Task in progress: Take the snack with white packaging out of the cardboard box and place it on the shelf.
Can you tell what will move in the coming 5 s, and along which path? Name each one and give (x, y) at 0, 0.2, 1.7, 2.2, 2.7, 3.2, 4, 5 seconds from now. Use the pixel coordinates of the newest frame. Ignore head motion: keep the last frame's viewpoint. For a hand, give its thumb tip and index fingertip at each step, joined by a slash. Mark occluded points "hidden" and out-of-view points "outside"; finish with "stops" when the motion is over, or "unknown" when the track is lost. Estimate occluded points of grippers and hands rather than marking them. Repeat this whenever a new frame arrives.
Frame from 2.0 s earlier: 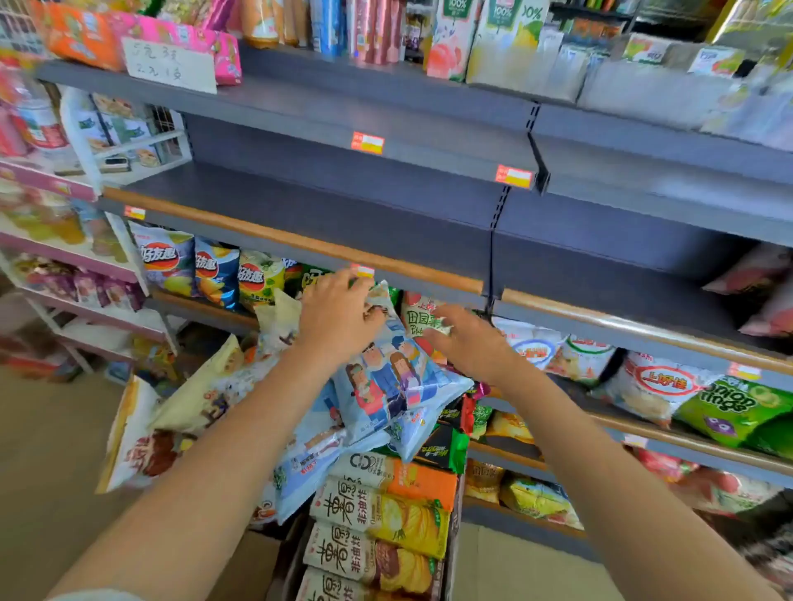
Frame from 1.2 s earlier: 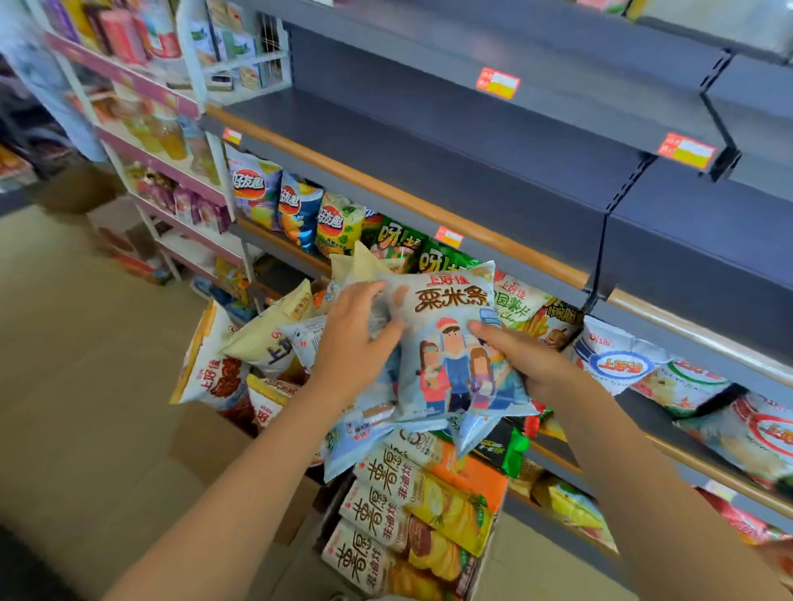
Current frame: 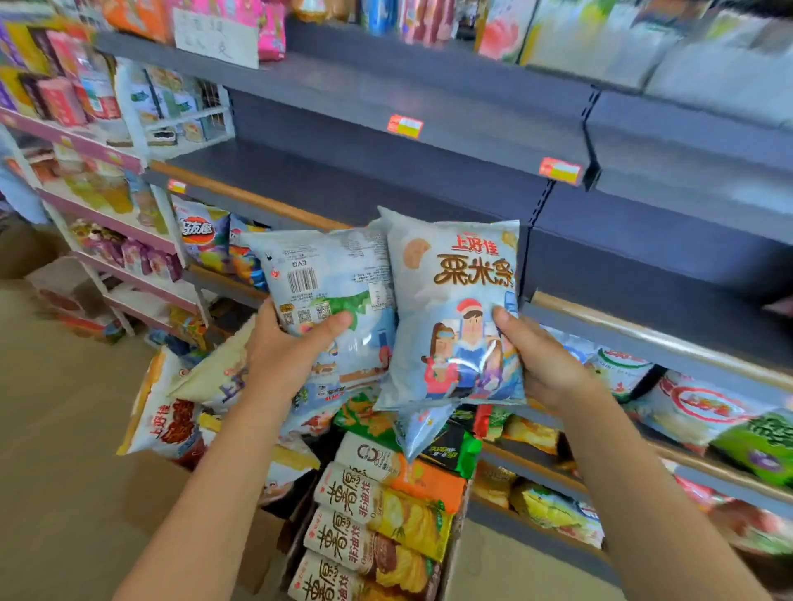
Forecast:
pale blue-white corn stick bag: (452, 310) (560, 322) outside outside outside stops
pale blue-white corn stick bag: (330, 310) (433, 293) (703, 368) (709, 371) (753, 349) (743, 321) (714, 310) (727, 326)
left hand: (349, 313)/(307, 291) (465, 307)/(430, 283) outside/(751, 323) outside/(768, 313) outside outside outside/(763, 293) (737, 312)/(730, 313)
right hand: (490, 314)/(469, 316) (601, 323)/(571, 328) outside outside outside outside outside (772, 320)/(768, 350)

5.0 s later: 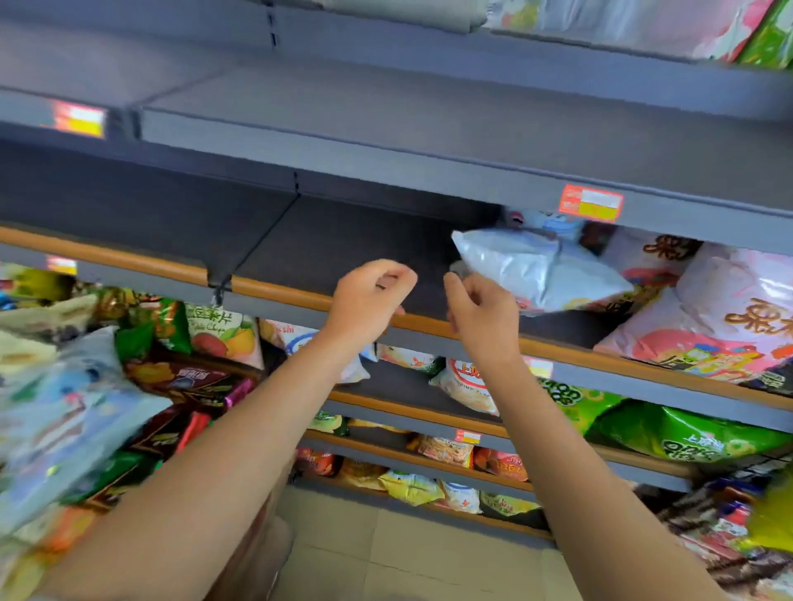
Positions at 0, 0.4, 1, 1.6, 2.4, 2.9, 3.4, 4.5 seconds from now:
pale blue-white corn stick bag: (539, 270) (539, 270) (539, 270) (539, 270) (541, 252) (526, 247) (538, 213) hidden
pale blue-white corn stick bag: (64, 421) outside outside (287, 376) (541, 300) (519, 273) (499, 278) (553, 282)
left hand: (409, 273)/(412, 274) (44, 393)/(47, 381) outside (321, 415)/(299, 329) (516, 285)/(481, 260) (489, 239)/(471, 236) (476, 234)/(469, 235) (553, 288)/(500, 215)
right hand: (449, 276)/(455, 313) (157, 375)/(160, 375) (77, 341)/(134, 350) (389, 305)/(384, 315) (543, 277)/(581, 242) (527, 244)/(557, 230) (525, 239)/(565, 225) (539, 304)/(570, 266)

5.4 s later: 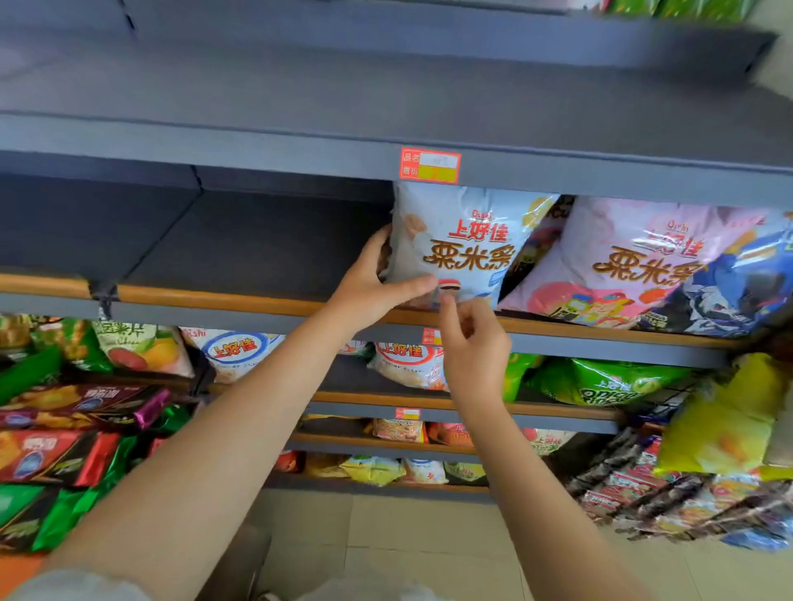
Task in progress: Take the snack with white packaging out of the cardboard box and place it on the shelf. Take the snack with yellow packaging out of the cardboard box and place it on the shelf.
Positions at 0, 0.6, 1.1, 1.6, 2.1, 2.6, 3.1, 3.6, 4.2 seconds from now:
left hand: (436, 281)/(398, 228) outside outside outside outside outside outside outside outside
right hand: (445, 300)/(455, 329) (80, 460)/(89, 476) outside outside outside outside outside outside outside

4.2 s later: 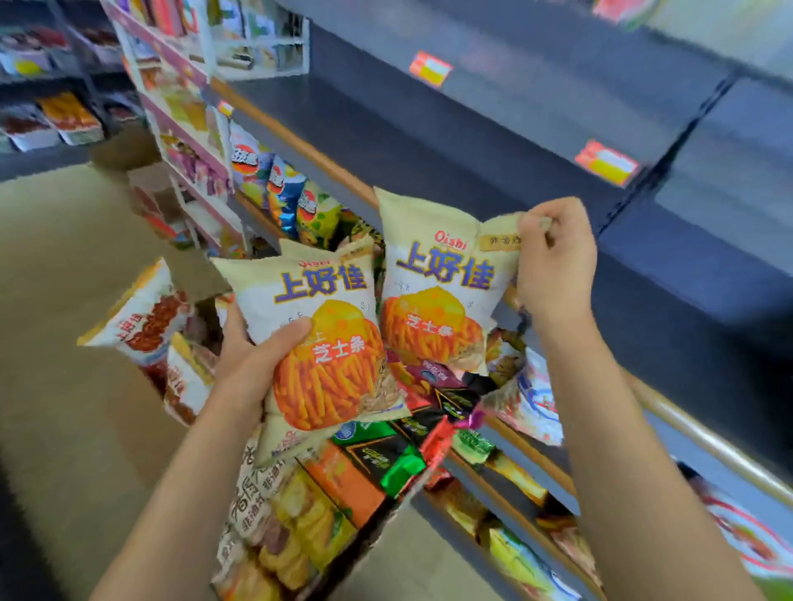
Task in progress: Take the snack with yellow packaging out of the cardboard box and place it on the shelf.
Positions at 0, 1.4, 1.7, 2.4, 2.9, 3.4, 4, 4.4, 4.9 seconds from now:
yellow cheese stick bag: (316, 344) (658, 405) (660, 392) (763, 392) outside (758, 372) (772, 370) (738, 356) (738, 356)
yellow cheese stick bag: (444, 285) outside outside hidden hidden hidden hidden hidden hidden
left hand: (306, 325)/(275, 289) (713, 388)/(659, 329) (719, 375)/(663, 317) outside/(761, 321) outside outside/(778, 309) outside/(758, 306) (693, 344)/(689, 357) (328, 324)/(333, 328)
right hand: (531, 222)/(529, 222) outside outside outside outside outside outside (726, 384)/(714, 409) (386, 345)/(387, 351)

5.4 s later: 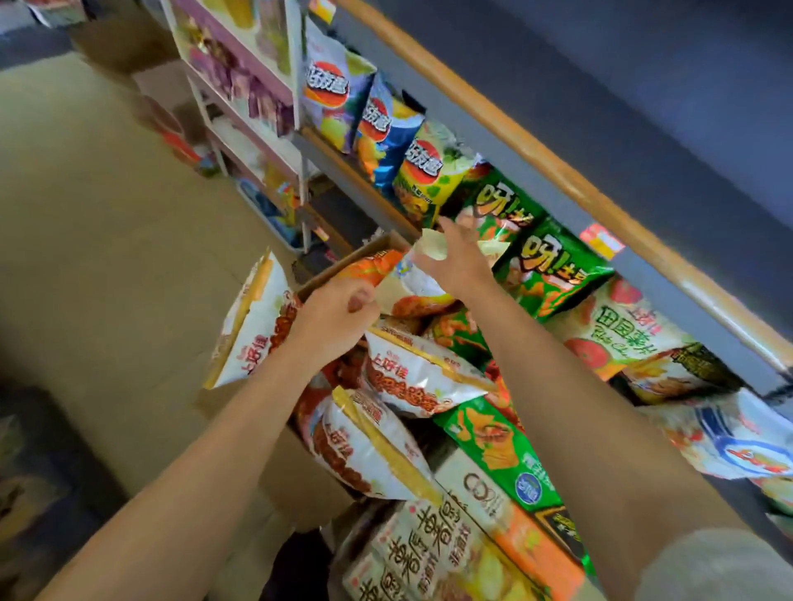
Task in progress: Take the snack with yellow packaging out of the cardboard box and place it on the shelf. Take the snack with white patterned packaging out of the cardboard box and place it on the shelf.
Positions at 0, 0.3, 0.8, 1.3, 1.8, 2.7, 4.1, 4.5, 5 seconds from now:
yellow cheese stick bag: (421, 279) (426, 279) (696, 358) outside outside outside stops
white and red cartoon snack bag: (419, 374) (419, 374) (419, 374) (419, 374) (419, 374) (419, 374) outside outside outside
left hand: (378, 302)/(378, 297) (399, 298)/(392, 264) (695, 438)/(719, 306) outside outside (647, 432)/(639, 432) outside/(764, 379) outside outside
right hand: (416, 254)/(438, 222) (468, 247)/(472, 249) outside outside outside (725, 498)/(713, 512) outside outside outside

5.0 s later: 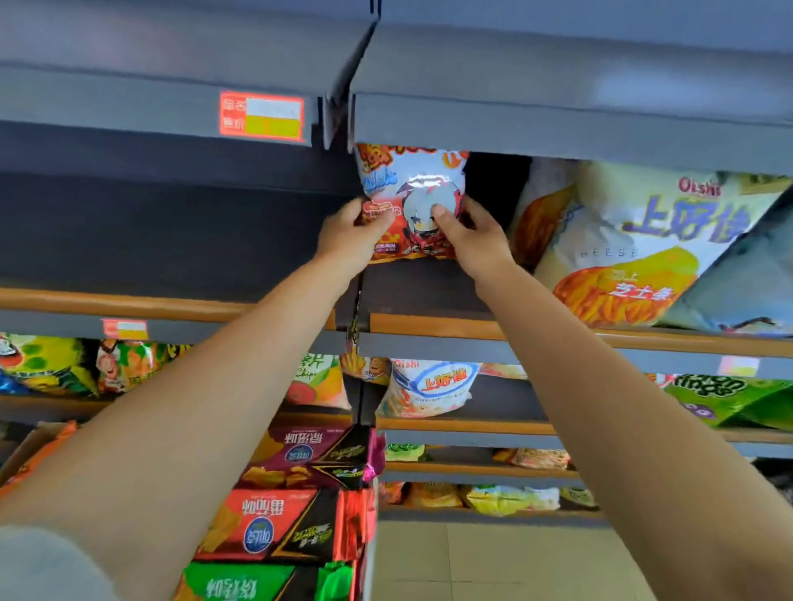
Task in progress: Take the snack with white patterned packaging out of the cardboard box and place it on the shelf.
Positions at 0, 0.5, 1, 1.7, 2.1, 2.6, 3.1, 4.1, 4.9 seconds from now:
white and red cartoon snack bag: (413, 202) (454, 187) (444, 187) (444, 187) (444, 187) (444, 187) (444, 187) hidden hidden
white and red cartoon snack bag: hidden hidden hidden outside outside outside (139, 582) (451, 213) (462, 215)
left hand: (392, 210)/(382, 203) (448, 185)/(425, 177) (382, 207)/(393, 220) outside outside outside outside/(180, 458) (438, 215)/(406, 200) (355, 293)/(360, 291)
right hand: (436, 202)/(449, 196) (465, 183)/(495, 182) (437, 213)/(449, 208) outside outside outside (247, 571)/(332, 490) (463, 236)/(483, 213) (432, 314)/(430, 321)

